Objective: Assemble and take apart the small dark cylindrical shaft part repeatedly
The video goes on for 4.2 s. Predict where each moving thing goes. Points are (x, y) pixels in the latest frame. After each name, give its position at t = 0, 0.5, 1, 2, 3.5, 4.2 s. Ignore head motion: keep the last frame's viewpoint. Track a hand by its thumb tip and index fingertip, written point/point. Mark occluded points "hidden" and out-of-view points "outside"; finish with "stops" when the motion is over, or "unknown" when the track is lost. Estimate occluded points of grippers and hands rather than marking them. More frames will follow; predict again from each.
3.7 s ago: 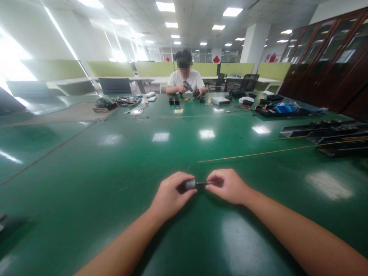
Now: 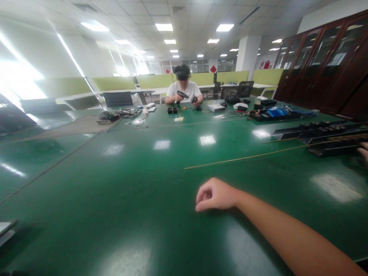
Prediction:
dark cylindrical shaft part with metal flange: hidden hidden (107, 190) (190, 191) (190, 188) (193, 186)
right hand: (195, 213)/(197, 207) (196, 214)/(198, 207) (196, 205)/(199, 205) (203, 192)/(199, 189) (204, 193)/(199, 188) (203, 193)/(197, 183)

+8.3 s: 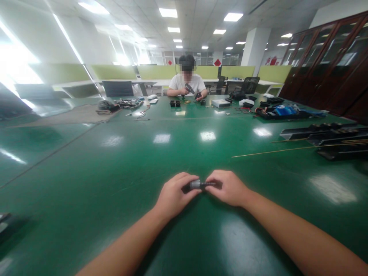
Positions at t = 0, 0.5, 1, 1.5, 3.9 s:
dark cylindrical shaft part with metal flange: (196, 185) (195, 183) (193, 182) (192, 182) outside
left hand: (199, 190)/(200, 181) (196, 188)/(198, 179) (195, 188)/(196, 178) (194, 187)/(195, 178) (143, 202)/(144, 190)
right hand: (209, 188)/(207, 186) (210, 186)/(208, 184) (210, 185)/(209, 183) (211, 184)/(209, 183) (205, 195)/(204, 192)

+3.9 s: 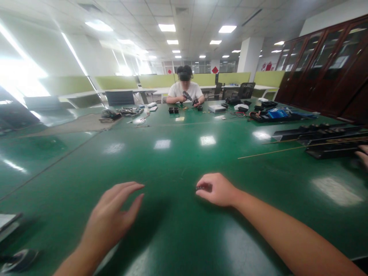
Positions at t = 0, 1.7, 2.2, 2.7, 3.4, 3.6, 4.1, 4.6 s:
dark cylindrical shaft part with metal flange: hidden hidden hidden (114, 192) (196, 185) (196, 185) (196, 187) (195, 188)
right hand: (198, 194)/(198, 191) (196, 204)/(196, 201) (196, 204)/(196, 201) (196, 204)/(196, 201) (208, 195)/(207, 194) (208, 196)/(206, 195) (205, 197)/(206, 196) (205, 198)/(204, 196)

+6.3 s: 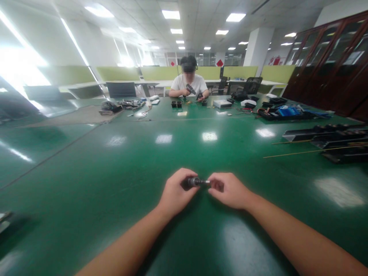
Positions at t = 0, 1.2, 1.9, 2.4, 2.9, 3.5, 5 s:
dark cylindrical shaft part with metal flange: (194, 182) (201, 187) (201, 187) (201, 187) (200, 186) (200, 187) (195, 182)
small dark coil spring: (199, 182) (210, 187) (210, 187) (210, 186) (210, 186) (211, 186) (215, 181)
left hand: (196, 186)/(197, 179) (205, 193)/(206, 185) (204, 193)/(206, 184) (204, 193)/(205, 184) (203, 192)/(205, 184) (202, 191)/(204, 183) (196, 186)/(199, 178)

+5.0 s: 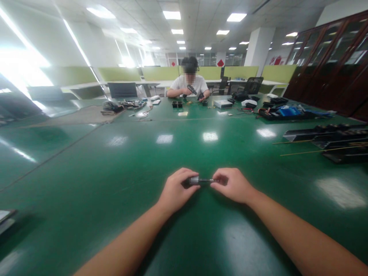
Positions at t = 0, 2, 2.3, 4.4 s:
dark cylindrical shaft part with metal flange: (195, 181) hidden outside hidden
small dark coil spring: (216, 180) (210, 185) (210, 187) hidden
right hand: (213, 185)/(214, 184) (209, 190)/(210, 188) (208, 193)/(210, 191) (206, 201)/(205, 197)

